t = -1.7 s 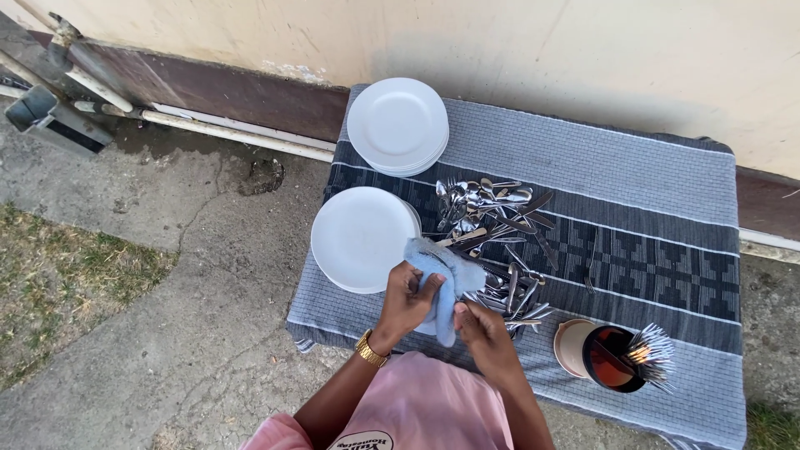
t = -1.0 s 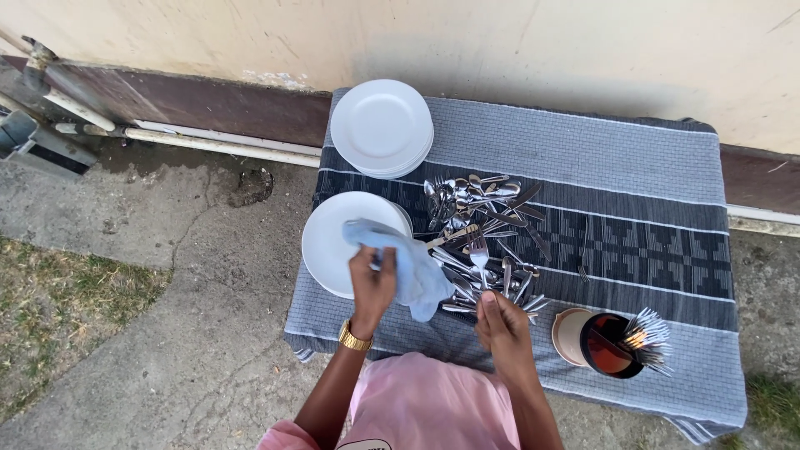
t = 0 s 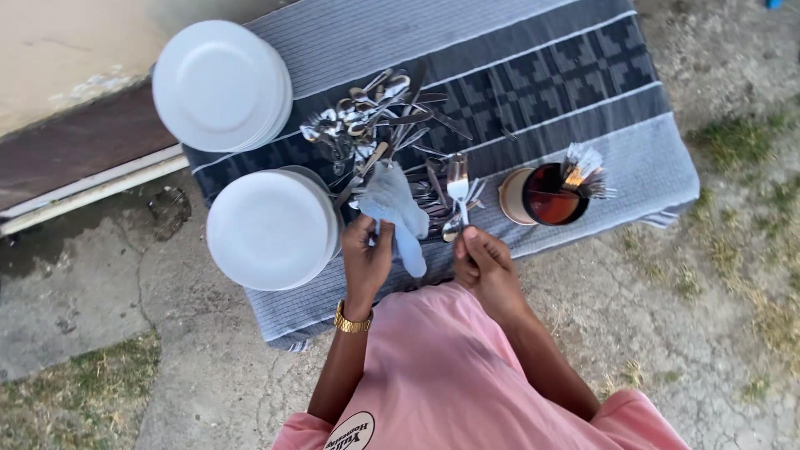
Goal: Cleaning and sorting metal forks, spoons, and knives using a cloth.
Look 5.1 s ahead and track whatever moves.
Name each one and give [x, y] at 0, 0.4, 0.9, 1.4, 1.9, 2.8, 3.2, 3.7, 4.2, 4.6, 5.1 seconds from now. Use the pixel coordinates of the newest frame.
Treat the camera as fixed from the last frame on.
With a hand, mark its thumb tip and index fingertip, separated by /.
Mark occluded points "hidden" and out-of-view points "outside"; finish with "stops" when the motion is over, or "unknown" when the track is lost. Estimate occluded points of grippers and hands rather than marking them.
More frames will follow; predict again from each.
light blue cloth: [395, 210] [437, 234] [487, 290] [460, 272] [434, 267] [292, 270] [296, 276] [278, 280] [270, 278] [268, 271] [281, 265]
metal fork: [461, 200] [457, 218] [567, 257] [614, 203] [579, 198] hidden hidden hidden hidden hidden hidden
left hand: [390, 217]/[388, 224] [455, 231]/[457, 242] [499, 288]/[513, 290] [445, 258]/[457, 255] [407, 255]/[418, 248] [272, 290]/[272, 281] [273, 286]/[282, 276] [256, 288]/[266, 279] [255, 282]/[265, 285] [261, 273]/[267, 283] [276, 273]/[285, 268]
right hand: [473, 231]/[463, 259] [488, 251]/[471, 261] [618, 234]/[608, 231] [655, 200]/[640, 201] [594, 197]/[590, 200] [438, 221]/[439, 215] [393, 224]/[389, 195] [395, 230]/[387, 198] [399, 163]/[395, 148] [392, 164]/[384, 140] [394, 152]/[387, 133]

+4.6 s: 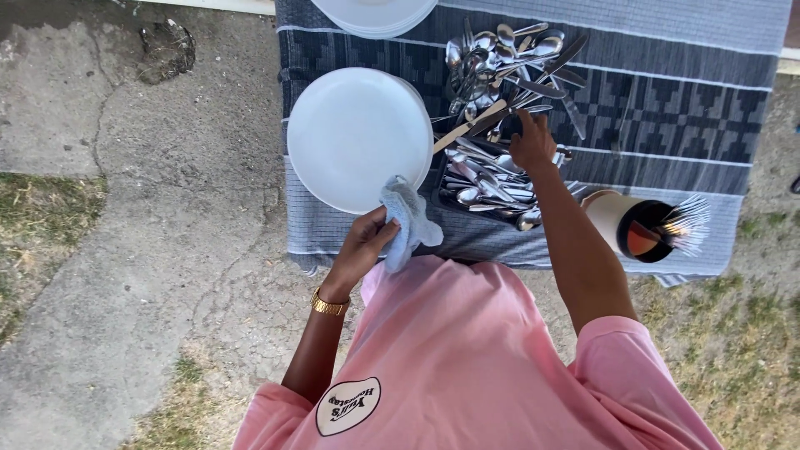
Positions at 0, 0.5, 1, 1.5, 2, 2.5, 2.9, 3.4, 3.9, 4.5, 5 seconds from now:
light blue cloth: [408, 221] [423, 220] [462, 230] [468, 201] [455, 236] [404, 235] [407, 232] [423, 228] [438, 228] [445, 209] [491, 262]
metal fork: hidden hidden [600, 146] [725, 242] [659, 168] [708, 117] stops
metal fork: hidden hidden hidden hidden hidden hidden hidden hidden hidden [576, 193] [512, 265]
left hand: [399, 222]/[400, 234] [418, 227]/[425, 225] [451, 225]/[460, 224] [427, 201]/[448, 189] [420, 227]/[441, 216] [362, 243]/[382, 218] [375, 234]/[392, 218] [399, 227]/[414, 221] [418, 230]/[431, 220] [427, 214]/[436, 195] [502, 256]/[504, 221]
right hand: [512, 139]/[516, 111] [514, 127]/[518, 104] [574, 161]/[572, 162] [595, 232]/[593, 229] [625, 155]/[619, 152] [529, 190]/[531, 181] [517, 195]/[519, 187] [508, 195]/[516, 195] [526, 195]/[533, 185] [598, 173]/[596, 175] [515, 236]/[524, 224]

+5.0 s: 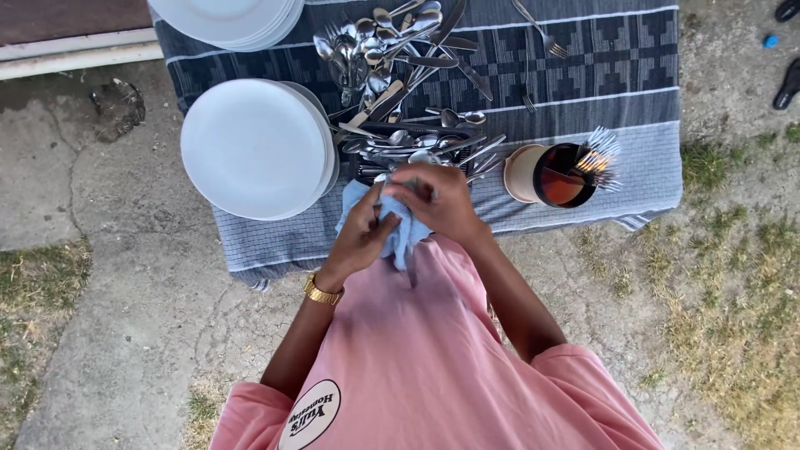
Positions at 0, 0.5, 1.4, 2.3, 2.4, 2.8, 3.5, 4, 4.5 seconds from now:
light blue cloth: [390, 225] [376, 204] [404, 219] [410, 201] [414, 202] [436, 235] [406, 212] [372, 161] [358, 171]
metal fork: [402, 222] hidden hidden hidden [437, 184] [462, 173] [420, 202] [373, 179] [369, 187]
left hand: [399, 217]/[395, 182] [348, 147]/[355, 144] [374, 181]/[386, 179] [386, 181]/[396, 176] [404, 194]/[413, 185] [442, 221]/[451, 224] [411, 195]/[413, 196] [354, 149]/[353, 148] [332, 147]/[335, 139]
right hand: [387, 191]/[394, 177] [387, 226]/[381, 203] [421, 228]/[424, 199] [442, 194]/[437, 164] [455, 186]/[442, 158] [481, 145]/[473, 159] [404, 171]/[392, 143] [388, 198]/[402, 214] [379, 199]/[396, 218]

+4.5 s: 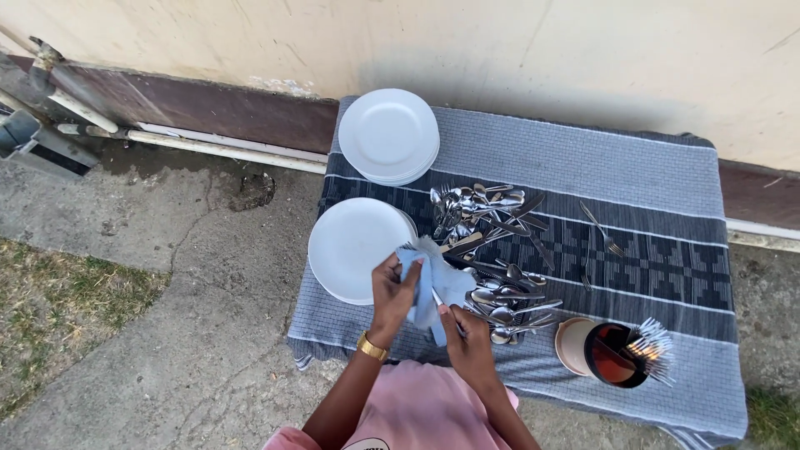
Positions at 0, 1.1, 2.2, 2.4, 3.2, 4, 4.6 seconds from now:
light blue cloth: [432, 285] [443, 276] [524, 380] [529, 380] [515, 343] [421, 333] [422, 330]
metal fork: [438, 299] [461, 293] [570, 376] [687, 391] [641, 346] hidden hidden
bunch of metal cutlery: [502, 305] [502, 305] [502, 305] [502, 305] [502, 305] [502, 305] [461, 273]
left hand: [419, 263]/[423, 257] [441, 248]/[425, 263] [532, 379]/[535, 386] [523, 372]/[531, 370] [490, 323]/[493, 326] [381, 326]/[388, 331] [393, 323]/[398, 321]
right hand: [443, 309]/[451, 331] [471, 318]/[472, 340] [614, 371]/[602, 364] [738, 406]/[720, 407] [641, 346]/[654, 347] [483, 300]/[486, 293] [449, 309]/[449, 265]

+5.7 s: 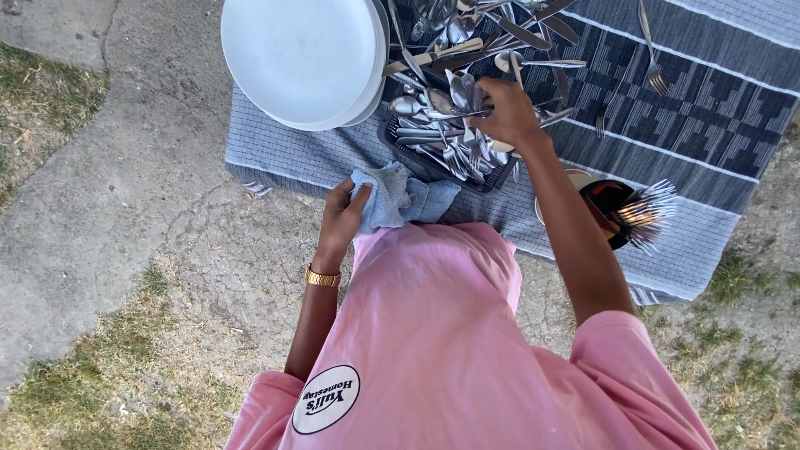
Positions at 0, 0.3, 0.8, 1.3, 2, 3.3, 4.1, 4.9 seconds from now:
light blue cloth: [400, 198] [400, 196] [380, 187] [397, 186] [479, 173] [503, 187] [479, 154] [493, 194]
metal fork: hidden hidden [509, 144] [528, 145] hidden [472, 257] [527, 196] [498, 224]
bunch of metal cutlery: [468, 105] [515, 136] stops
left hand: [370, 185]/[378, 184] [360, 180]/[375, 181] [311, 174]/[335, 165] [347, 171]/[379, 162] [497, 199]/[494, 187] [502, 160]/[503, 172] [486, 139]/[478, 152] [494, 222]/[488, 214]
right hand: [469, 129]/[477, 100] [493, 117]/[503, 101] [534, 122]/[537, 125] [577, 150]/[568, 156] [462, 229]/[459, 218] [473, 235]/[467, 234] [523, 224]/[495, 235] [521, 203]/[522, 196]

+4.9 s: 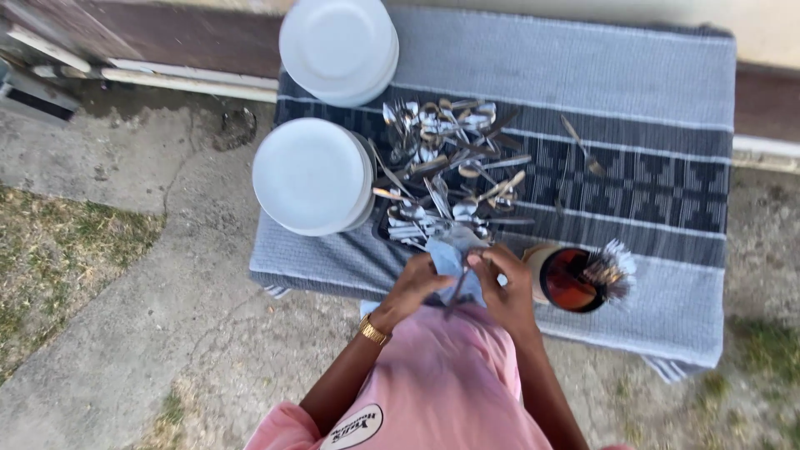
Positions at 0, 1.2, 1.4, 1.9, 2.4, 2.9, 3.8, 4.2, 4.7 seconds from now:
light blue cloth: [455, 260] [410, 234] [407, 242] [410, 256] [429, 252] [419, 259] [458, 295] [463, 274] [444, 248]
metal fork: [460, 281] hidden hidden hidden hidden [460, 233] [544, 231] [491, 264] [460, 260]
left hand: [459, 283]/[455, 277] [410, 213]/[407, 219] [402, 208]/[406, 217] [402, 206]/[402, 208] [436, 223]/[420, 243] [436, 242]/[433, 240] [484, 285]/[483, 287] [489, 275]/[493, 261] [430, 235]/[422, 249]
right hand: [471, 260]/[472, 254] [424, 247]/[419, 231] [424, 252]/[426, 228] [443, 246]/[426, 243] [444, 250]/[437, 260] [457, 240]/[457, 228] [585, 199]/[575, 202] [501, 246]/[498, 236] [464, 268]/[473, 275]

